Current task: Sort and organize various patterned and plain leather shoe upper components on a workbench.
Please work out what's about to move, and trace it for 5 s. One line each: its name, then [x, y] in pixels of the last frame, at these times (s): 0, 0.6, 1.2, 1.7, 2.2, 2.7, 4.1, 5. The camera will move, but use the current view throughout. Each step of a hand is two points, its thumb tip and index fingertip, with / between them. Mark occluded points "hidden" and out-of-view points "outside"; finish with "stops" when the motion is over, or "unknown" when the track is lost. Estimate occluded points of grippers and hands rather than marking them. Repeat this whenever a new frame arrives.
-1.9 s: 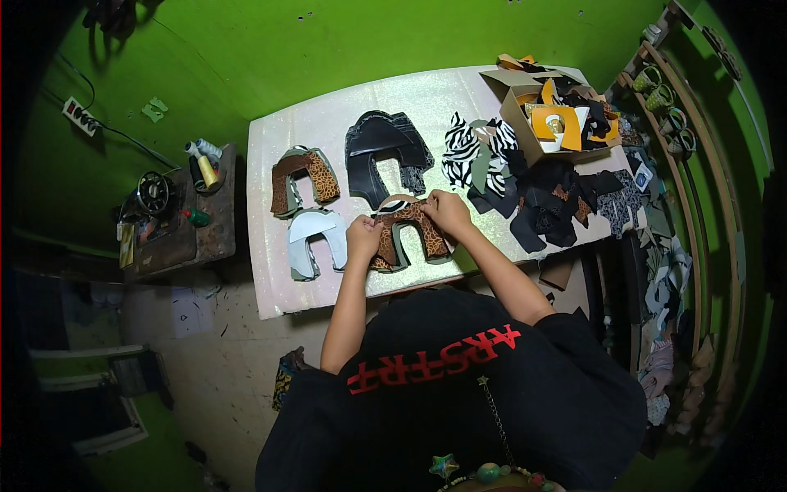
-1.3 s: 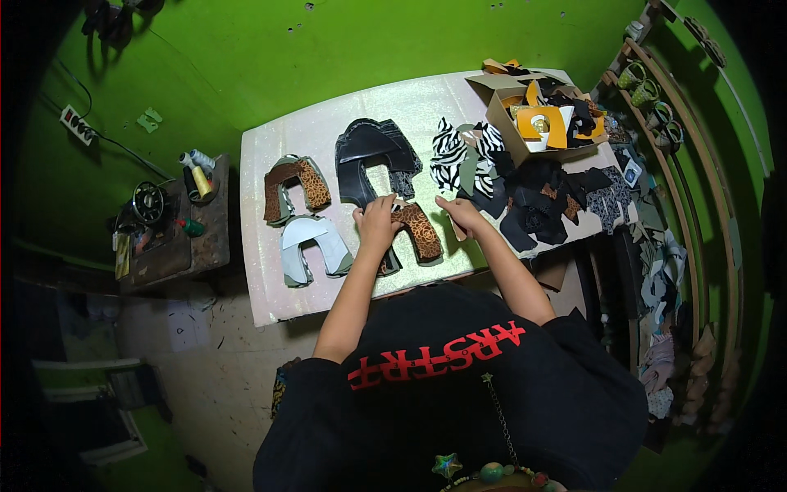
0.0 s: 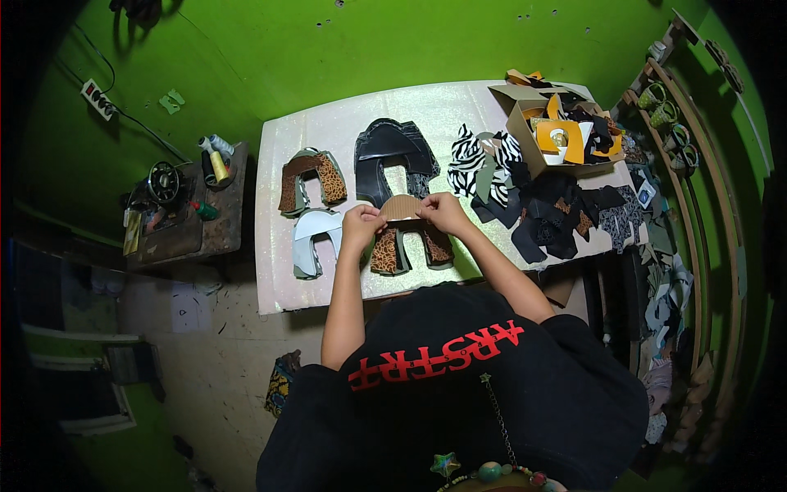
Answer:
black patterned U-shaped shoe upper: hidden hidden hidden hidden [534, 229] [540, 221] [407, 223] [418, 220]
left hand: [385, 220]/[379, 216] [390, 225]/[381, 226] [389, 222]/[375, 225] [391, 220]/[381, 219] [447, 217]/[443, 213] [492, 235]/[490, 231] [380, 229]/[374, 225] [405, 242]/[399, 228]
right hand: [418, 212]/[422, 212] [420, 212]/[427, 211] [418, 212]/[431, 210] [430, 213]/[438, 211] [529, 210]/[534, 208] [508, 237]/[523, 232] [428, 215]/[438, 210] [437, 219]/[440, 207]

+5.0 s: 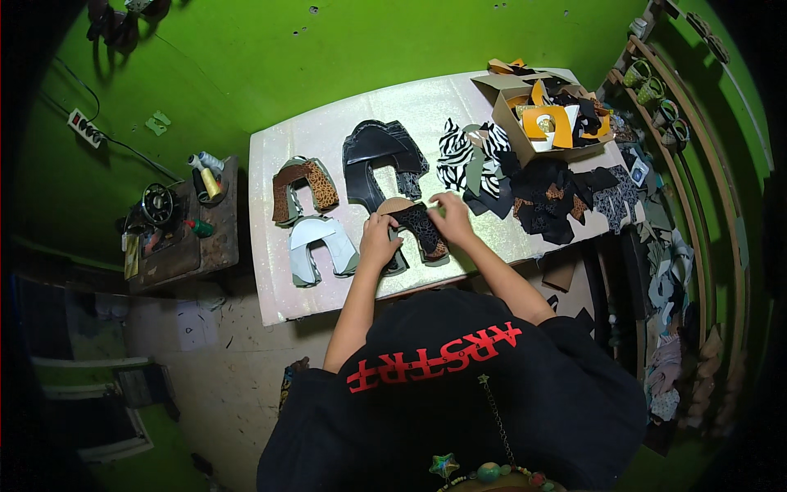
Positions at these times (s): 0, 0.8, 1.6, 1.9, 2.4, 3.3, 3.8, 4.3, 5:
black patterned U-shaped shoe upper: [411, 219] [419, 221] [414, 238] stops
beige zebra-print toe piece: [491, 145] [491, 148] [402, 207] [396, 211] stops
black patterned U-shaped shoe upper: hidden hidden hidden hidden hidden hidden hidden [546, 208] [556, 184]
left hand: [400, 242]/[393, 228] [402, 237]/[392, 228] [391, 219]/[387, 218] [382, 228]/[377, 227] [384, 228]/[374, 230] [384, 226]/[367, 220] [390, 222]/[368, 211] [438, 219]/[424, 201] [505, 226]/[494, 211]
right hand: [431, 215]/[432, 203] [502, 167]/[504, 162] [420, 214]/[423, 204] [417, 215]/[421, 210] [417, 214]/[425, 209] [414, 214]/[429, 206] [470, 204]/[473, 200] [539, 218]/[561, 207] [577, 187]/[579, 183]

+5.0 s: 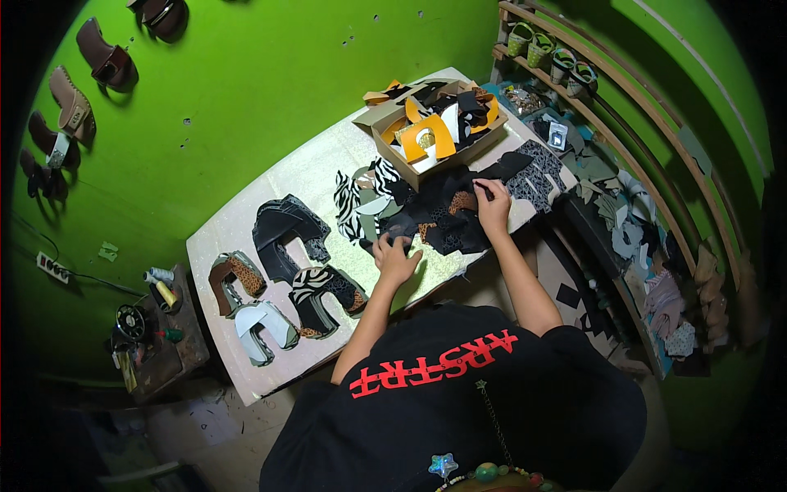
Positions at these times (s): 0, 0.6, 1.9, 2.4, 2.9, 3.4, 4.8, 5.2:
black patterned U-shaped shoe upper: [453, 194] [359, 248] [170, 369] [148, 373] [174, 364] [164, 373] [239, 323] [242, 323]
left hand: [419, 254]/[405, 243] [347, 239]/[380, 237] [255, 315]/[247, 304] [223, 352]/[242, 339] [263, 347]/[248, 328] [257, 338]/[249, 326] [319, 318]/[306, 297] [323, 316]/[312, 296]
right hand: [475, 188]/[476, 183] [392, 227]/[392, 221] [295, 316]/[291, 300] [279, 313]/[275, 307] [280, 318]/[270, 308] [280, 309]/[274, 304] [346, 271]/[342, 261] [341, 273]/[341, 259]

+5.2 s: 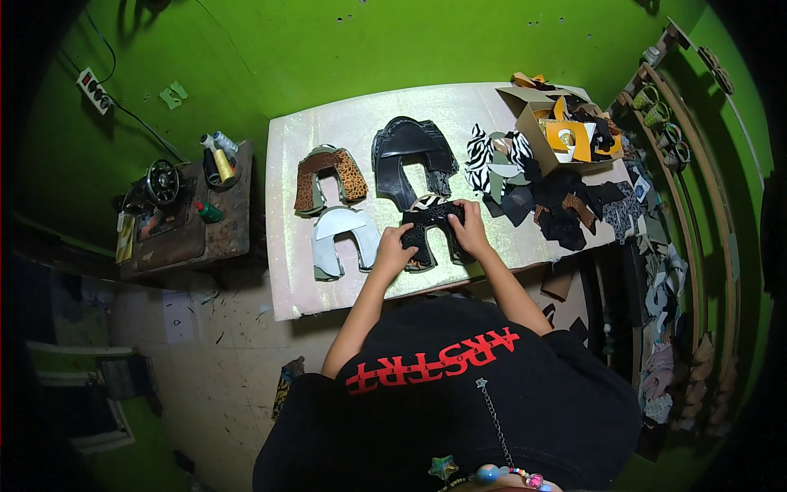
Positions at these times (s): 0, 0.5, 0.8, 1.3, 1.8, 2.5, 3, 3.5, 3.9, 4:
black patterned U-shaped shoe upper: [432, 216] [442, 212] [448, 214] [456, 217] [481, 203] [492, 219] stops
black-and-white zebra-print toe piece: hidden hidden hidden hidden hidden [508, 154] [473, 207] [442, 198] [442, 198] [439, 204]
left hand: [414, 252]/[411, 227] [417, 252]/[413, 228] [411, 251]/[410, 228] [415, 244]/[405, 223] [429, 231]/[421, 220] [428, 232]/[421, 221] [443, 206]/[436, 198] [429, 209]/[423, 204] [414, 211]/[407, 208] [408, 219]/[406, 218]
right hand: [452, 217]/[458, 204] [460, 217]/[457, 205] [456, 223]/[456, 209] [455, 228]/[463, 208] [484, 194]/[493, 177] [494, 174]/[498, 165] [458, 210]/[438, 195] [437, 212]/[434, 194] [443, 206]/[445, 210] [444, 209]/[447, 209]

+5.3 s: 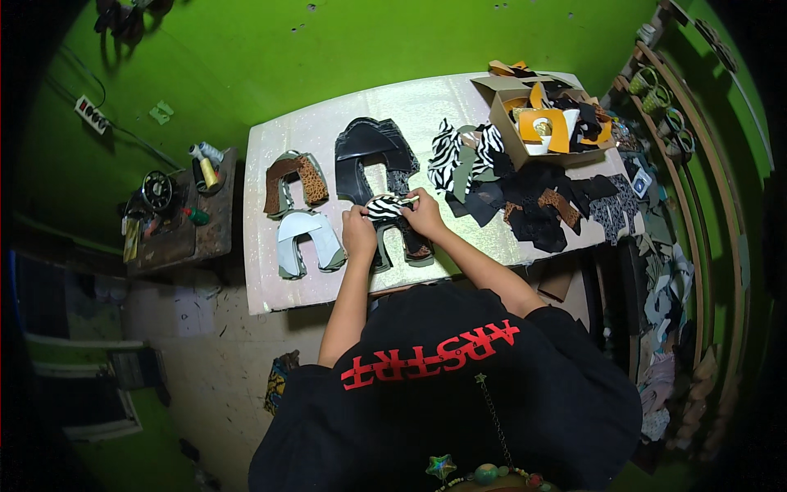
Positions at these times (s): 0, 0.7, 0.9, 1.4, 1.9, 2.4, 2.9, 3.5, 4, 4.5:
black patterned U-shaped shoe upper: hidden [540, 206] [541, 205] [531, 184] [472, 197] [427, 175] [428, 176] [410, 182] [382, 213] [379, 219]
left hand: [364, 219]/[363, 214] [452, 226]/[453, 219] [458, 228]/[457, 220] [458, 215]/[454, 199] [448, 209]/[441, 196] [400, 191]/[399, 187] [435, 214]/[422, 182] [396, 192]/[400, 193] [372, 230]/[360, 218] [372, 241]/[359, 232]
right hand: [403, 214]/[410, 201] [524, 222]/[541, 212] [525, 223]/[546, 214] [516, 205]/[520, 196] [457, 216]/[448, 202] [432, 200]/[431, 184] [433, 186]/[424, 176] [425, 198]/[430, 189] [404, 215]/[411, 201] [413, 219]/[416, 209]

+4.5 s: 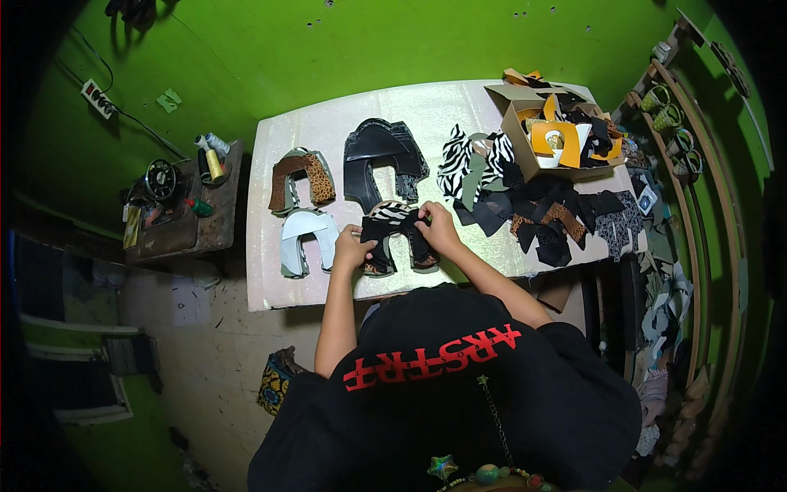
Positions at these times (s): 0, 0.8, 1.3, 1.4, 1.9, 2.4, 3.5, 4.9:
black patterned U-shaped shoe upper: [391, 229] [390, 219] [409, 223] stops
black-and-white zebra-print toe piece: hidden [451, 179] [451, 174] [452, 174] [458, 174] [417, 193] [388, 210] [388, 215]
left hand: [376, 245]/[363, 234] [374, 233]/[360, 239] [396, 227]/[392, 219] [397, 227]/[392, 218] [398, 226]/[395, 218] [402, 216]/[398, 218] [373, 224]/[364, 225] [459, 238]/[462, 227]
right hand: [419, 225]/[423, 215] [414, 227]/[419, 213] [449, 190]/[458, 183] [451, 190]/[464, 180] [460, 179]/[468, 183] [403, 209]/[406, 207] [410, 214]/[417, 210] [480, 232]/[493, 220]

